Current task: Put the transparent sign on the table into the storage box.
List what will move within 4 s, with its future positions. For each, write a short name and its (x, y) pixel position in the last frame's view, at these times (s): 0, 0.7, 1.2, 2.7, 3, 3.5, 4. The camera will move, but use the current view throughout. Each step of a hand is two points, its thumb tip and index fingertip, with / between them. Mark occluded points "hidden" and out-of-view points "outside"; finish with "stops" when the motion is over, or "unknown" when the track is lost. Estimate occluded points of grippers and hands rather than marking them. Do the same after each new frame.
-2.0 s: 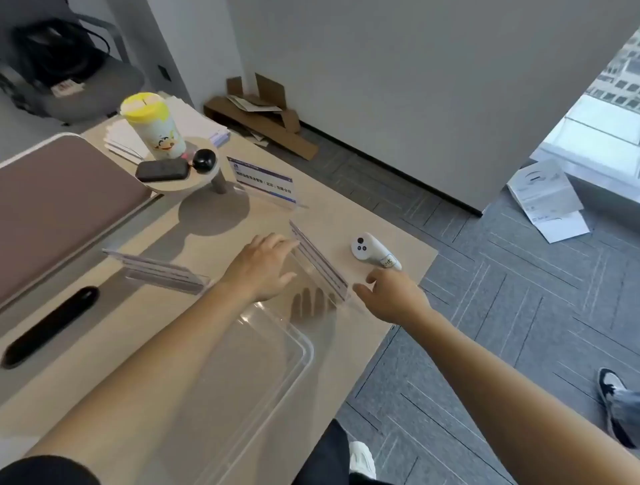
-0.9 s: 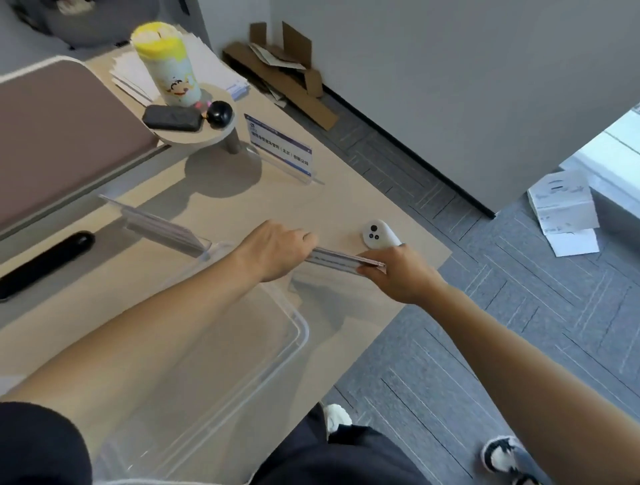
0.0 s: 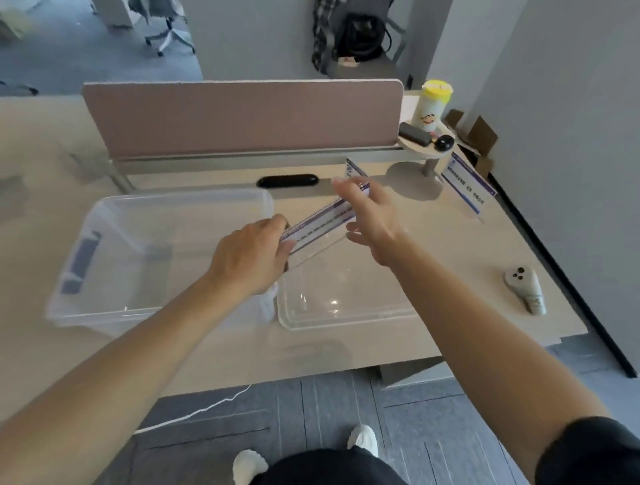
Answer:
clear acrylic sign with blue-and-white card: (320, 224) (116, 216) (123, 226) (142, 259) (140, 265) (130, 273) (117, 273)
left hand: (293, 236)/(279, 236) (132, 271)/(111, 213) (89, 242)/(90, 227) (148, 294)/(139, 292) (131, 305)/(116, 308) (77, 276)/(54, 257) (56, 255)/(66, 241)
right hand: (335, 179)/(341, 187) (92, 177)/(134, 154) (104, 191)/(125, 183) (147, 231)/(148, 232) (150, 235)/(152, 234) (135, 243)/(158, 246) (117, 262)/(136, 272)

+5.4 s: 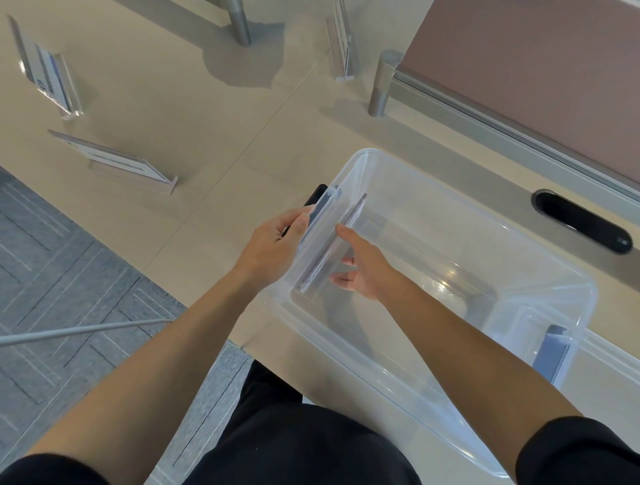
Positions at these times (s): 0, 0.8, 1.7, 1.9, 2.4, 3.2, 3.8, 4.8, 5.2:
left hand: (303, 214)/(317, 204) (415, 284)/(426, 282) outside outside outside outside outside unknown
right hand: (331, 229)/(341, 238) (496, 294)/(496, 299) outside outside outside outside outside unknown

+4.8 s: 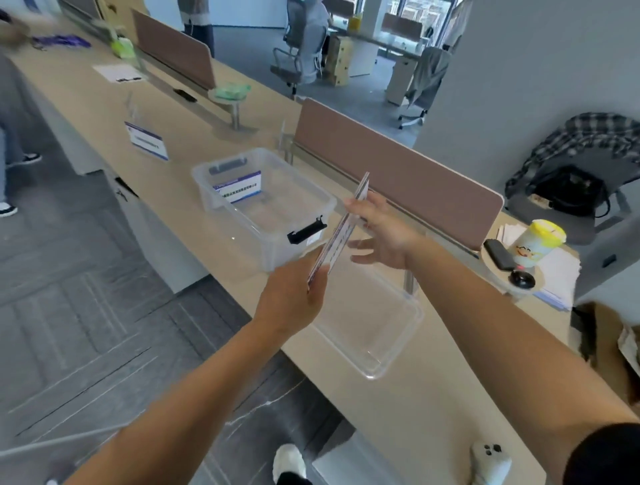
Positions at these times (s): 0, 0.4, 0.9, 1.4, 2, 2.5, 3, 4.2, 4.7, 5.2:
clear acrylic sign with blue-and-white card: (340, 232) (304, 175) (265, 145) (265, 159) (250, 201) (256, 208) (251, 204) (247, 199) stops
left hand: (325, 264)/(328, 243) (294, 194)/(292, 183) (232, 155)/(239, 138) (225, 146)/(239, 145) (238, 160)/(245, 154) stops
right hand: (340, 202)/(357, 195) (302, 156)/(311, 153) (259, 123)/(275, 123) (264, 134)/(276, 148) (252, 178)/(272, 187) (260, 186)/(275, 196) (249, 188)/(266, 195) (248, 185)/(260, 189) stops

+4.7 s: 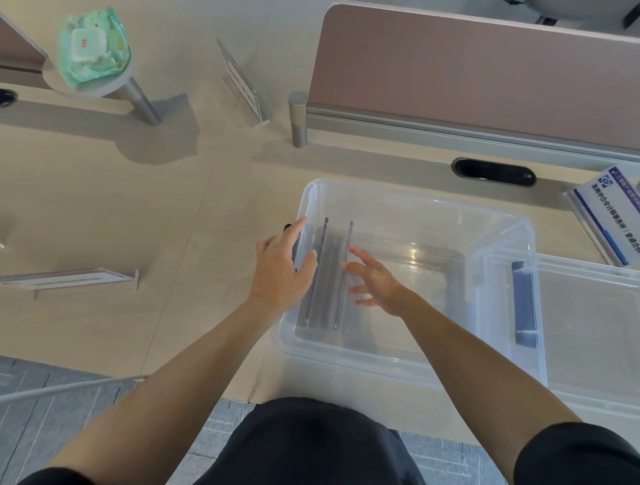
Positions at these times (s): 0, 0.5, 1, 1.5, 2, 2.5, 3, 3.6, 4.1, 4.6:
clear acrylic sign with blue-and-white card: (611, 216) (611, 216) (611, 216) (611, 216) (611, 216) (611, 216) (619, 223) outside outside (563, 308)
left hand: (309, 247)/(301, 215) (310, 248)/(302, 216) (317, 253)/(304, 225) (469, 285)/(469, 283) outside outside (623, 208)/outside outside outside outside/(547, 298)
right hand: (341, 263)/(347, 246) (341, 264)/(346, 247) (350, 259)/(355, 258) (525, 294)/(529, 313) outside outside outside outside outside outside/(613, 224)

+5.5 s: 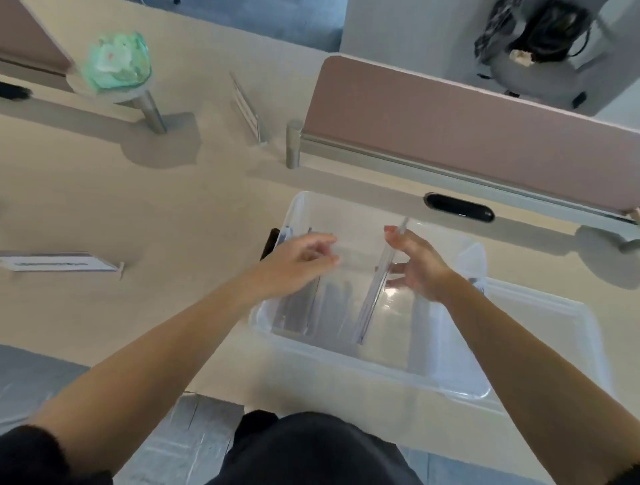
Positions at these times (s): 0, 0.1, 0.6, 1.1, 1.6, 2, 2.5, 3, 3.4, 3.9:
clear acrylic sign with blue-and-white card: (381, 282) (375, 292) (351, 294) (349, 290) (341, 290) (341, 290) (340, 289) (311, 312) stops
left hand: (339, 260)/(339, 241) (318, 253)/(318, 234) (309, 221)/(306, 222) (298, 235)/(294, 209) (296, 234)/(294, 208) (296, 234)/(294, 208) (297, 235)/(295, 208) (245, 247)/(251, 237) (68, 282)/(78, 286) outside
right hand: (384, 236)/(379, 231) (375, 251)/(375, 244) (350, 253)/(355, 246) (348, 279)/(350, 275) (339, 279)/(343, 273) (339, 279)/(344, 274) (338, 280)/(342, 273) (337, 246)/(342, 262) (133, 233)/(149, 241) (51, 246)/(64, 244)

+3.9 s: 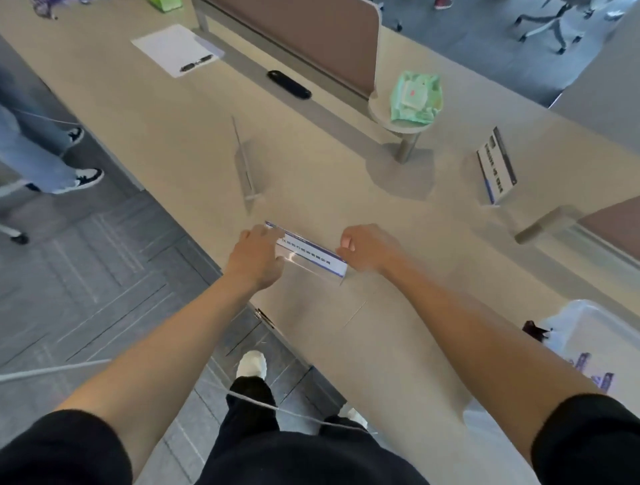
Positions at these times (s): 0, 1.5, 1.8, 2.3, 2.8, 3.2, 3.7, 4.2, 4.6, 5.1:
clear acrylic sign with blue-and-white card: (308, 253) (495, 291) outside outside outside (626, 456) (553, 421) (564, 428) (562, 426) (550, 420)
left hand: (280, 255)/(280, 233) (439, 285)/(423, 282) (601, 426)/(563, 419) outside outside (632, 412)/(596, 377) (570, 380)/(552, 352) (569, 381)/(550, 356) (566, 380)/(548, 357) (563, 379)/(544, 356)
right hand: (341, 249)/(344, 249) (533, 275)/(604, 256) outside outside outside outside (615, 416)/(616, 398) (630, 420)/(619, 408) (635, 439)/(601, 425) (617, 430)/(595, 422)

